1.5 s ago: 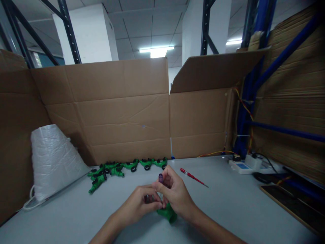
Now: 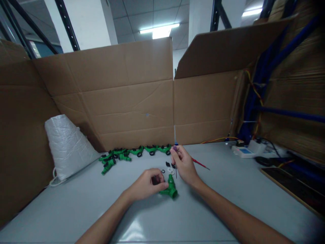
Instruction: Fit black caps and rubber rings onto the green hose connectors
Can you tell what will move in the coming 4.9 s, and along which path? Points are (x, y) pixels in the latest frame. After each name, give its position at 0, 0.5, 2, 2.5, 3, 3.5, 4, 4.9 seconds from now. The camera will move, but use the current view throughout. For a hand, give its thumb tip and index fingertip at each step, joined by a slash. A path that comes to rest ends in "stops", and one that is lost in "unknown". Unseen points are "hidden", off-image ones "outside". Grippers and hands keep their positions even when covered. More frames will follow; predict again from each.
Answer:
green hose connector: (170, 189) (162, 184) (159, 177) (155, 168) (151, 169) (156, 175) (154, 176) (154, 170)
purple-handled screwdriver: (175, 161) (175, 161) hidden (189, 167) stops
left hand: (169, 185)/(164, 185) (157, 176)/(162, 179) (162, 187)/(159, 177) (155, 170)/(153, 156) (150, 158)/(156, 158) (156, 164)/(160, 164) (156, 163)/(156, 168) (156, 164)/(155, 160)
right hand: (172, 149)/(172, 154) (170, 151)/(170, 155) (172, 156)/(172, 156) (161, 164)/(162, 165) (158, 170)/(157, 162) (158, 172)/(155, 167) (157, 171)/(159, 172) (159, 167)/(160, 171)

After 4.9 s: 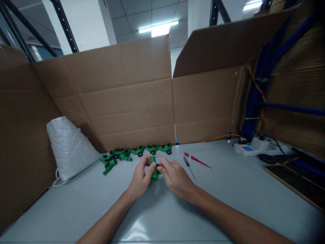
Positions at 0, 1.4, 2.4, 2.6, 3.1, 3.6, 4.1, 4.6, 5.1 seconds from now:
green hose connector: (154, 170) (152, 167) (154, 171) (154, 172) (152, 175) (153, 177) (152, 177) (154, 174) (154, 171)
left hand: (156, 164)/(156, 160) (153, 165)/(155, 161) (156, 161)/(158, 161) (157, 162)/(158, 162) (153, 159)/(158, 168) (155, 161)/(157, 168) (153, 159)/(159, 169) (154, 160)/(159, 166) (153, 161)/(157, 162)
right hand: (159, 167)/(160, 171) (156, 168)/(161, 174) (160, 175)/(163, 176) (160, 176)/(162, 177) (155, 178)/(157, 171) (155, 179)/(155, 172) (155, 177)/(157, 176) (156, 174)/(159, 176) (156, 172)/(160, 175)

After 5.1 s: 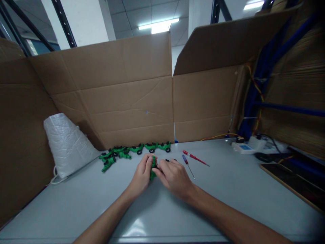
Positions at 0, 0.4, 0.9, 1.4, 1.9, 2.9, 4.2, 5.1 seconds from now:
green hose connector: (153, 169) (153, 170) (153, 169) (154, 170) (152, 171) (148, 164) (155, 167) (156, 179)
left hand: (153, 159)/(157, 160) (153, 158)/(157, 160) (153, 159)/(155, 161) (153, 157)/(153, 160) (153, 156)/(154, 161) (143, 151)/(145, 154) (149, 156)/(148, 165) (150, 165)/(149, 171)
right hand: (155, 170)/(160, 173) (156, 168)/(161, 171) (157, 168)/(163, 174) (157, 165)/(162, 171) (158, 170)/(162, 172) (159, 163)/(163, 169) (163, 166)/(164, 165) (163, 178)/(164, 176)

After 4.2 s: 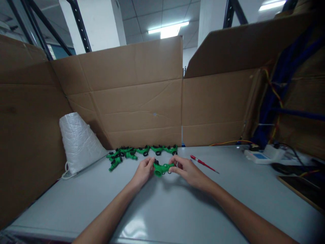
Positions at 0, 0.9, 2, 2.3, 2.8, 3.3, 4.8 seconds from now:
green hose connector: (162, 169) (162, 181) (163, 186) stops
left hand: (156, 157)/(154, 166) (156, 166)/(154, 172) (158, 171)/(154, 176) (158, 172)/(154, 176) (153, 162)/(153, 167) (161, 167)/(160, 171) (164, 169)/(163, 172)
right hand: (170, 168)/(171, 168) (170, 181)/(170, 179) (174, 188)/(172, 184) (176, 180)/(173, 181) (180, 159)/(177, 160) (174, 167)/(171, 167) (172, 165)/(171, 164)

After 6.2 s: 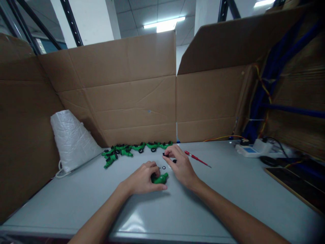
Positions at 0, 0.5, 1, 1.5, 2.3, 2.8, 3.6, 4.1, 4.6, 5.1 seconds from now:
green hose connector: (160, 180) (157, 171) (153, 162) (153, 161) (152, 160) (152, 160) (154, 161) (155, 164) stops
left hand: (166, 191)/(158, 181) (163, 178)/(157, 172) (160, 167)/(153, 163) (159, 164)/(153, 161) (158, 163)/(155, 159) (157, 162)/(156, 157) (159, 165)/(158, 160) (162, 168)/(159, 161) (158, 157)/(161, 161) (158, 158)/(158, 159)

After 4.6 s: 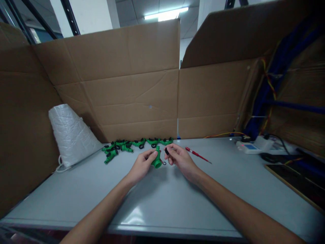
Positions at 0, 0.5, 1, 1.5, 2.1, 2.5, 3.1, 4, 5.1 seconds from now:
black cap: (167, 151) (166, 152) (167, 151) (166, 153) (160, 157) (161, 157) (160, 157) (161, 160) (161, 160)
left hand: (159, 153)/(162, 157) (160, 154)/(159, 155) (158, 154)/(162, 150) (160, 155)/(156, 158) (159, 155)/(153, 161) stops
right hand: (167, 148)/(165, 151) (166, 149)/(166, 153) (167, 148)/(167, 151) (166, 149)/(166, 152) (161, 156)/(163, 159) (162, 155)/(163, 158) (161, 155)/(163, 158) (162, 156)/(167, 165) (161, 157)/(165, 165)

